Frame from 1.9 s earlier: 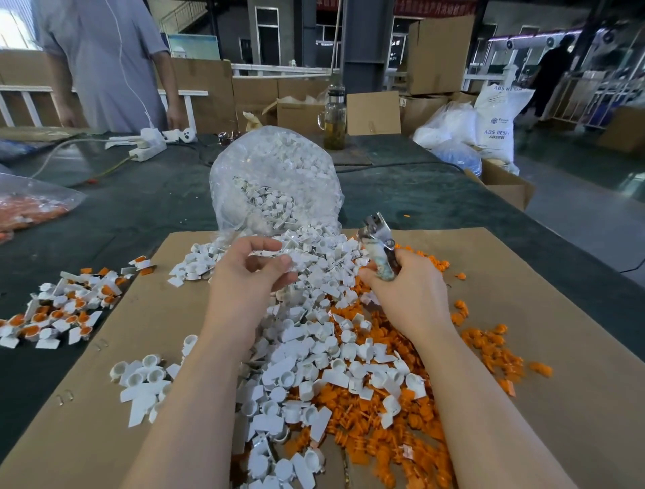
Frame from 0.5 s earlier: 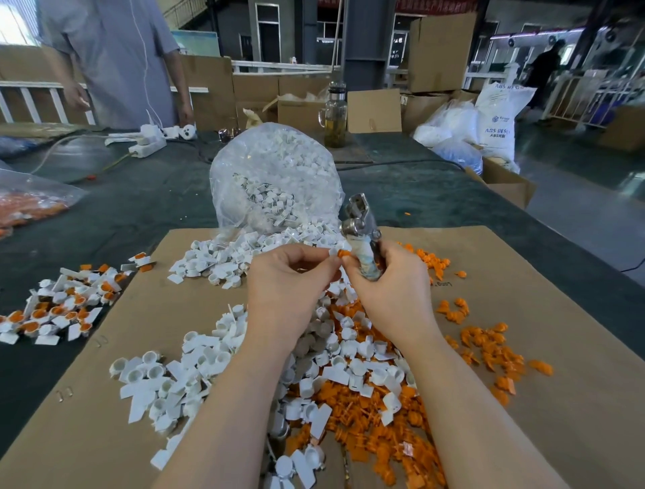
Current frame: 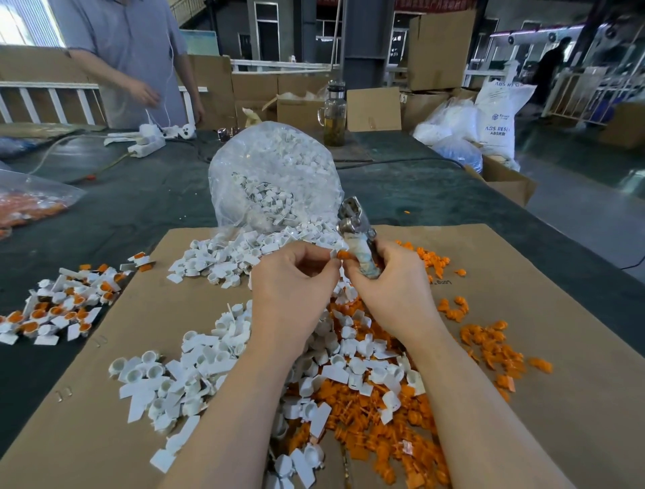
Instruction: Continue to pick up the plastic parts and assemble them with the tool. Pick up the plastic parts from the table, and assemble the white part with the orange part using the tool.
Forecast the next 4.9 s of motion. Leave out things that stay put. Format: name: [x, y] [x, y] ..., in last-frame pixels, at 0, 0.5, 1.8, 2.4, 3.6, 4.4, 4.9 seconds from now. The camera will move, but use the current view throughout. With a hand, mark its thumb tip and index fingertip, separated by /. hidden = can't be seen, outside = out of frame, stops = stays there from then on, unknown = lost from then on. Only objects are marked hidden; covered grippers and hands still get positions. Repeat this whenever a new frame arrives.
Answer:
metal pliers with taped red handles: [359, 242] [354, 252] [358, 246] [346, 265] [346, 263] [355, 239] [376, 262]
white plastic part: [332, 254] [312, 243] [317, 244] [308, 237] [160, 283] stops
orange plastic part: [343, 255] [321, 243] [326, 245] [318, 238] [155, 283] stops
left hand: [339, 256]/[339, 255] [316, 243]/[313, 246] [322, 242]/[317, 246] [314, 240]/[312, 240] [326, 249]/[322, 242] [311, 238]/[297, 241] [325, 286]/[295, 266]
right hand: [344, 258]/[350, 258] [341, 279]/[343, 274] [337, 267]/[341, 266] [328, 286]/[338, 290] [337, 279]/[349, 279] [372, 268]/[376, 262] [389, 289]/[411, 280]

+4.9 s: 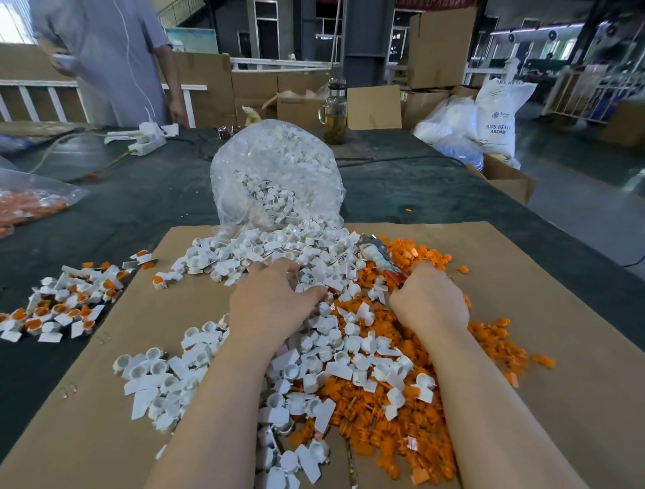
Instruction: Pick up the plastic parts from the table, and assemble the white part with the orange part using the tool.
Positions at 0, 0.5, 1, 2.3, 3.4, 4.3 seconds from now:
metal pliers with taped red handles: [379, 259] [365, 262] [368, 237] [358, 210] [347, 215] [350, 226]
white plastic part: hidden [308, 288] [311, 269] [321, 252] [333, 252] [307, 239]
orange plastic part: hidden hidden hidden [341, 253] [346, 249] [315, 237]
left hand: [329, 283]/[298, 264] [329, 288]/[313, 281] [324, 275]/[319, 261] [323, 257]/[318, 259] [342, 260]/[336, 256] [312, 239]/[306, 242]
right hand: [392, 286]/[414, 277] [376, 289]/[388, 287] [374, 269]/[377, 269] [339, 252]/[347, 250] [343, 250]/[349, 243] [348, 268]/[346, 267]

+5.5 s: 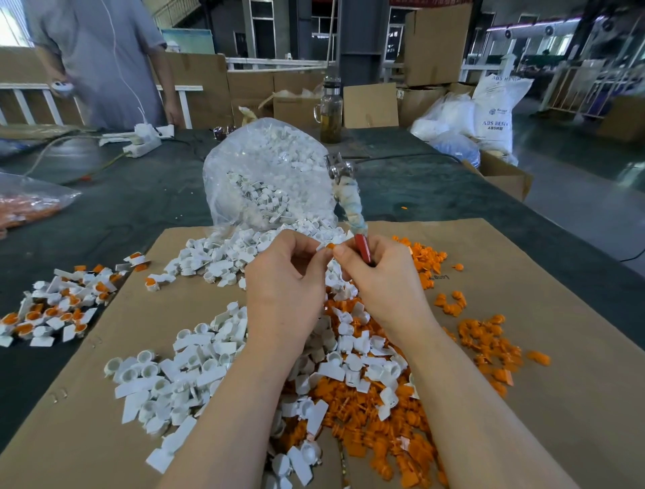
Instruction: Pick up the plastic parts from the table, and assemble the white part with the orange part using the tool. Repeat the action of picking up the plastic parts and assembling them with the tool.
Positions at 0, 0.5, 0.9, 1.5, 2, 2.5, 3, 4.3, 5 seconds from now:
metal pliers with taped red handles: [350, 205] [349, 221] [343, 224] [328, 254] [317, 254] [374, 238] [376, 246] [359, 256] [362, 217]
white plastic part: [324, 247] [297, 237] [296, 237] [280, 229] [271, 229] [137, 280] hidden hidden hidden
orange plastic part: [332, 246] [305, 235] [304, 236] [288, 227] [277, 227] [127, 282] hidden hidden hidden
white plastic part: hidden hidden hidden hidden hidden hidden hidden [281, 265] [296, 253]
left hand: [328, 244]/[323, 251] [302, 239]/[300, 241] [299, 238]/[297, 241] [283, 230]/[281, 232] [273, 231]/[273, 232] [139, 295]/[143, 281] [181, 264]/[177, 253] [285, 260]/[285, 258] [304, 255]/[304, 235]
right hand: [336, 243]/[338, 256] [341, 275]/[344, 273] [339, 279]/[347, 281] [336, 303]/[340, 297] [335, 300]/[337, 295] [386, 265]/[389, 283] [387, 277]/[392, 285] [365, 282]/[377, 287] [342, 260]/[353, 261]

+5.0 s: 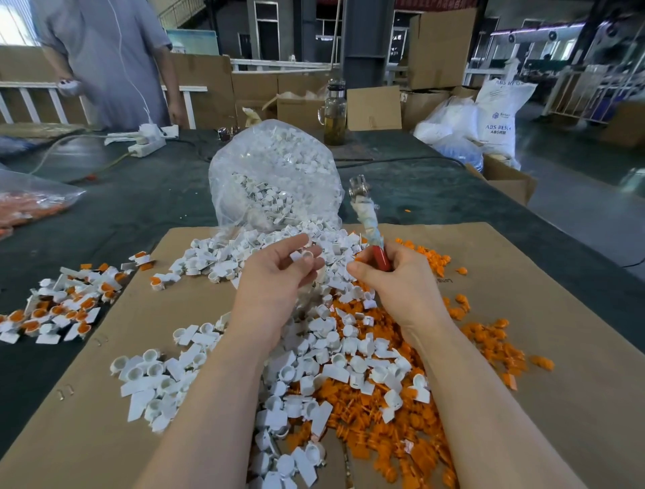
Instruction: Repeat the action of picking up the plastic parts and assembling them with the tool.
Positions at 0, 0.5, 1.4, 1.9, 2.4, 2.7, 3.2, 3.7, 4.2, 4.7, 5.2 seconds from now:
metal pliers with taped red handles: [368, 220] [362, 211] [358, 215] [348, 216] [346, 255] [343, 256] [337, 260] [341, 249] [378, 251] [358, 257] [353, 264]
white plastic part: [301, 254] [314, 252] [332, 250] [322, 248] [297, 236] [296, 235] [294, 236] [248, 235] hidden hidden hidden
orange plastic part: [356, 258] [337, 254] [344, 248] [330, 247] [305, 234] [304, 234] [301, 235] [242, 229] hidden hidden hidden
left hand: [310, 257]/[310, 237] [324, 255]/[319, 249] [341, 255]/[332, 253] [325, 247]/[321, 250] [298, 237]/[298, 238] [298, 236]/[297, 236] [296, 237]/[296, 238] [246, 236]/[247, 234] [137, 288]/[141, 271] [309, 270]/[291, 264] [308, 279]/[308, 281]
right hand: [347, 262]/[358, 263] [340, 250]/[342, 247] [342, 249]/[350, 241] [340, 261]/[337, 251] [346, 301]/[344, 284] [347, 306]/[341, 274] [354, 302]/[341, 300] [342, 281]/[355, 289] [389, 282]/[395, 289] [366, 277]/[372, 281] [362, 281]/[371, 286]

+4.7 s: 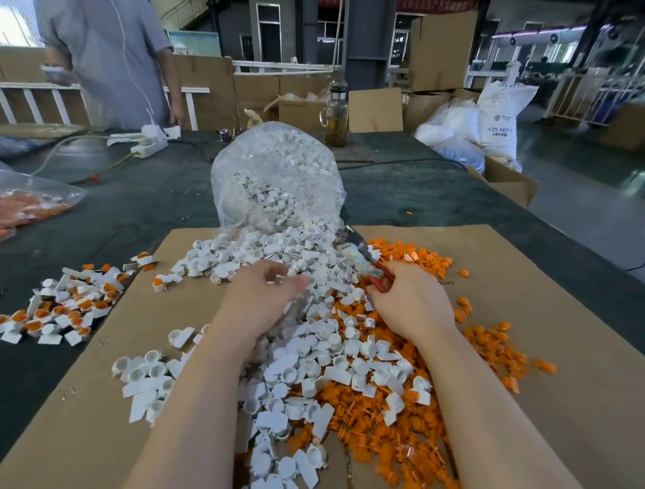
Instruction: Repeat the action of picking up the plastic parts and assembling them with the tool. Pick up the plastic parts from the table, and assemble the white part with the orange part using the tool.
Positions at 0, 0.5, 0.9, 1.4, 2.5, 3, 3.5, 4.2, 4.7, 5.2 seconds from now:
metal pliers with taped red handles: [360, 259] [355, 266] [367, 239] [369, 233] [361, 218] [355, 221] [352, 222] [356, 234] [344, 262] [337, 263]
white plastic part: hidden [299, 283] [301, 266] [309, 259] [331, 255] [333, 256] [333, 257] [310, 245] [298, 239] [294, 235]
orange plastic part: hidden hidden [365, 279] [362, 268] [344, 251] [344, 253] [344, 255] [318, 243] [306, 238] [301, 237]
left hand: [311, 272]/[293, 266] [310, 281]/[310, 283] [303, 264]/[305, 262] [308, 263]/[310, 257] [339, 261]/[338, 263] [338, 262]/[334, 262] [340, 260]/[334, 261] [312, 241]/[309, 245] [301, 238]/[299, 241] [296, 238]/[297, 240]
right hand: [368, 279]/[373, 283] [364, 283]/[373, 288] [367, 278]/[368, 273] [364, 270]/[360, 268] [345, 250]/[351, 246] [346, 254]/[351, 247] [344, 256]/[348, 248] [352, 286]/[351, 279] [346, 310]/[343, 284] [349, 300]/[339, 299]

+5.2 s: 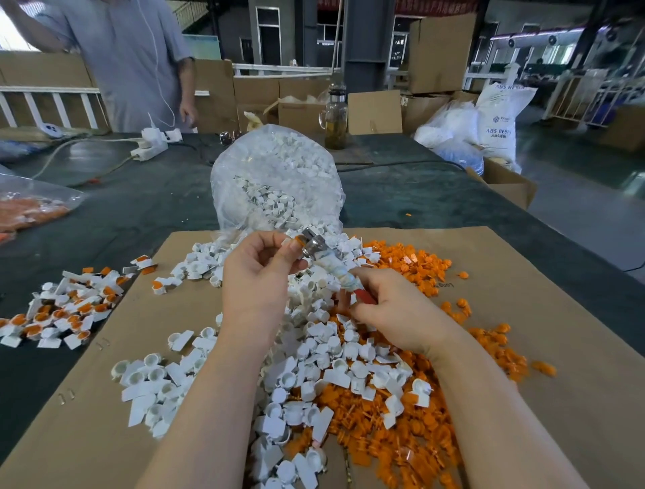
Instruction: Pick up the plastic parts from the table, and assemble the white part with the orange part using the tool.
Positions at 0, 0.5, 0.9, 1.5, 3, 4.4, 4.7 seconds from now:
metal pliers with taped red handles: [336, 265] [349, 251] [375, 257] [356, 281] [371, 223] [363, 221] [362, 220]
white plastic part: [293, 238] [205, 248] hidden hidden hidden hidden hidden
orange plastic part: [300, 240] [197, 244] hidden hidden hidden hidden hidden
white plastic part: hidden hidden hidden hidden [311, 268] [333, 255] [335, 254]
orange plastic part: hidden hidden hidden hidden [353, 264] [344, 254] [345, 252]
left hand: [294, 241]/[296, 243] [205, 249]/[208, 248] [127, 280]/[132, 270] [323, 309]/[310, 289] [317, 270]/[325, 258] [339, 263]/[332, 262] [341, 261]/[333, 262]
right hand: [348, 303]/[338, 302] [351, 281]/[354, 289] [381, 284]/[391, 300] [364, 311]/[369, 309] [354, 260]/[358, 262] [347, 252]/[354, 245] [345, 253]/[353, 243]

